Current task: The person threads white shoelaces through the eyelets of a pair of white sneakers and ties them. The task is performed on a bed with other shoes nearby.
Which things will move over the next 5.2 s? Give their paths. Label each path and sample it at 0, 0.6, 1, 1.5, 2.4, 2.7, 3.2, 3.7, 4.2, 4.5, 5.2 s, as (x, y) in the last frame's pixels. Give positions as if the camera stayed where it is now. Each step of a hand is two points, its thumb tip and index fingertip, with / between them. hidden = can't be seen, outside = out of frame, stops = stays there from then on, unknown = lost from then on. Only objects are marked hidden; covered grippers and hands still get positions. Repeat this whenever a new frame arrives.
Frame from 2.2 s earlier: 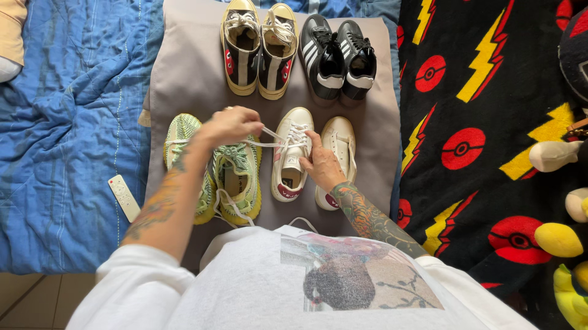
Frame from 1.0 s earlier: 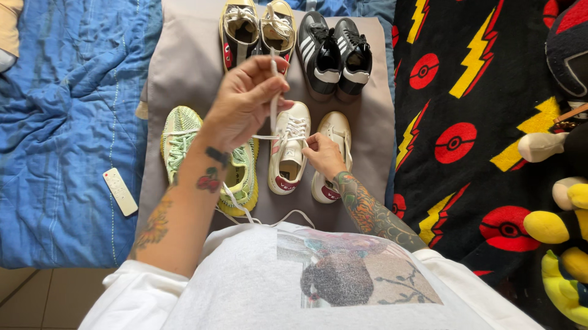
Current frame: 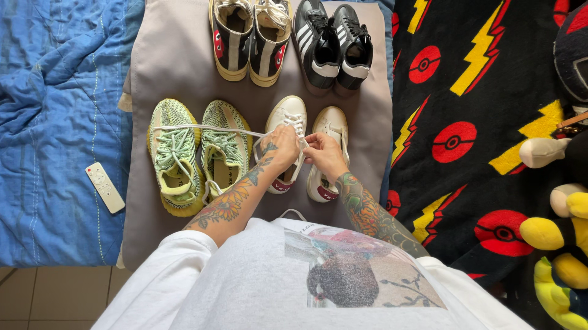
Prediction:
white shoelace: (298, 135) (296, 137) (297, 140) (290, 138) (283, 143) (279, 159) (276, 161) (276, 132) (275, 131) (276, 131) (282, 136)
left hand: (299, 138)/(292, 137) (290, 151)/(289, 127) (274, 150)/(262, 113) (280, 145)/(272, 135) (258, 141)/(257, 144) (260, 128)/(259, 131) (271, 106)/(250, 84) (272, 140)/(268, 138) (270, 136)/(270, 137) (268, 135)/(269, 135) (268, 138)/(266, 140)
right hand: (305, 150)/(304, 142) (316, 138)/(315, 141) (443, 119)/(440, 120) (293, 153)/(304, 141) (318, 139)/(314, 141) (332, 132)/(326, 138) (320, 125)/(319, 113) (280, 142)/(283, 137) (276, 134)/(279, 132) (276, 142)/(278, 142) (290, 153)/(303, 129)

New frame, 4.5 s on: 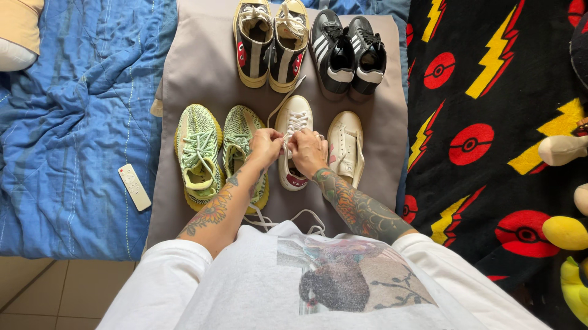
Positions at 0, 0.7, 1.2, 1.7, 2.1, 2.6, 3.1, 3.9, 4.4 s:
white shoelace: (289, 134) (295, 139) (281, 139) (280, 143) (291, 141) (283, 149) (298, 146) (302, 141) (297, 144)
left hand: (282, 138)/(283, 138) (282, 141)/(280, 144) (194, 103)/(184, 95) (250, 131)/(258, 124) (284, 139)/(279, 139) (232, 116)/(239, 116) (310, 138)/(304, 135) (310, 149)/(306, 147) (305, 151)/(302, 151)
right hand: (289, 144)/(292, 143) (303, 154)/(316, 130) (309, 158)/(330, 132) (305, 161)/(314, 140) (306, 160)/(313, 141) (307, 162)/(314, 146) (309, 151)/(311, 150) (311, 150)/(311, 151) (311, 153)/(307, 154)

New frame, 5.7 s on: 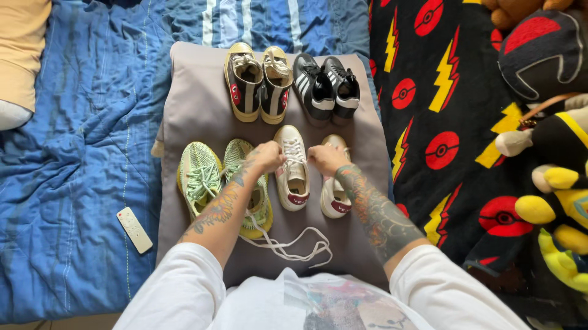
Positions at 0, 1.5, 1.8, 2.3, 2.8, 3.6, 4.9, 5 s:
white sneaker with maroon heel: (292, 169) (294, 157) stops
white shoelace: (293, 157) (304, 164) (300, 166) (298, 154) (292, 151) (297, 143) (295, 149) (295, 148)
left hand: (286, 157)/(281, 158) (308, 164)/(305, 161) (300, 155)/(302, 152) (270, 153)/(269, 150) (280, 153)/(278, 157) (301, 142)/(300, 139) (295, 148)/(296, 149) (295, 148)/(295, 148)
right hand: (310, 161)/(310, 158) (311, 159)/(313, 158) (305, 165)/(308, 159) (339, 159)/(340, 156) (304, 147)/(306, 152) (300, 139)/(298, 136) (298, 154)/(299, 156) (299, 150)/(301, 152)

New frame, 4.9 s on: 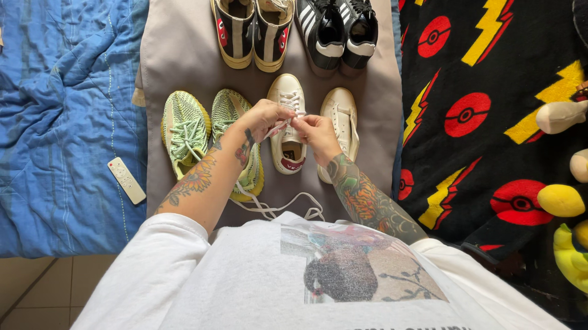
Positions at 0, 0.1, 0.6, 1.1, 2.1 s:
left hand: (292, 113)/(293, 114) (293, 112)/(292, 112) (283, 108)/(283, 112) (291, 135)/(275, 105) (296, 142)/(290, 138)
right hand: (294, 121)/(295, 124) (296, 117)/(298, 119) (318, 114)/(317, 116) (305, 130)/(311, 119) (300, 135)/(304, 134)

